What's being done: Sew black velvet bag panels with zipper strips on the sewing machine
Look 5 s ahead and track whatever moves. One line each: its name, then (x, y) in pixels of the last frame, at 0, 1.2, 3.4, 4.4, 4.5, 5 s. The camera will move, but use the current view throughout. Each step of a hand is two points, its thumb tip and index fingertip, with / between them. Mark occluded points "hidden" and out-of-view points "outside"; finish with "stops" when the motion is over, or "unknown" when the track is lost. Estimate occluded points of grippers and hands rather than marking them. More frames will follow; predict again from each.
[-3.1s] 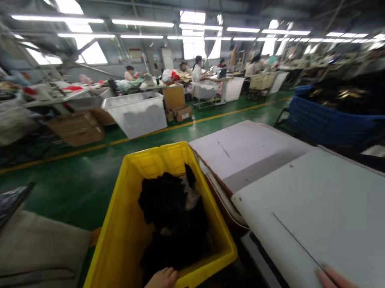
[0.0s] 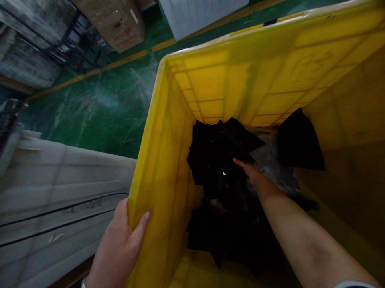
right hand: (237, 160)/(237, 161) (228, 164)/(226, 167) unknown

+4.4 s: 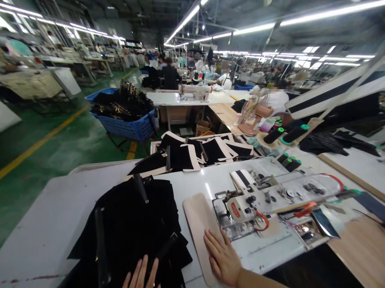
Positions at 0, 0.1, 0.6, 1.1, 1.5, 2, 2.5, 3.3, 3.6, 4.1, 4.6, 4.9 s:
stack of black velvet zipper panels: hidden hidden (132, 215) (131, 265) (144, 274) stops
black velvet panel with zipper strip: hidden hidden hidden hidden hidden hidden hidden hidden hidden hidden (143, 231) (161, 258)
beige rounded panel: (203, 232) (203, 232) (203, 232) (203, 232) (203, 232) (212, 244) (215, 245) (258, 274) (246, 257) (242, 254) (237, 245) (235, 241)

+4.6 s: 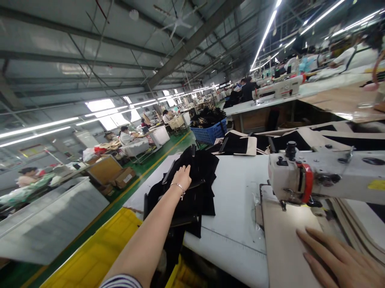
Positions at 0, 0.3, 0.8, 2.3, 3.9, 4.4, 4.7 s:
black velvet panel with zipper strip: (183, 164) (179, 160) (249, 254) (267, 261) (263, 234) (261, 224) (260, 215)
beige rounded panel: (296, 263) (294, 255) (311, 286) outside (320, 277) (317, 262) (313, 252)
left hand: (188, 174)/(191, 166) (182, 164)/(185, 155) (249, 201)/(246, 196) (280, 223)/(289, 219) (297, 265)/(308, 247) outside (294, 282)/(308, 286)

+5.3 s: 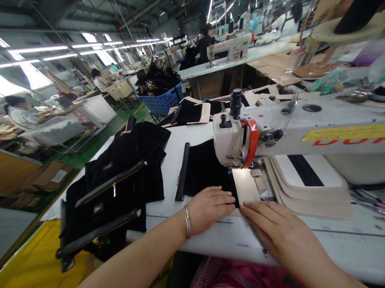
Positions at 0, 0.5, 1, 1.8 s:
black velvet panel with zipper strip: (206, 170) (204, 158) (203, 155) (203, 146)
beige rounded panel: (245, 184) (243, 177) (243, 175) (240, 172)
left hand: (228, 212)/(236, 211) (227, 194)/(234, 192) (224, 190)/(231, 189) (223, 175)/(230, 175)
right hand: (256, 224)/(241, 211) (249, 209)/(239, 196) (248, 203)/(237, 191) (241, 189)/(235, 174)

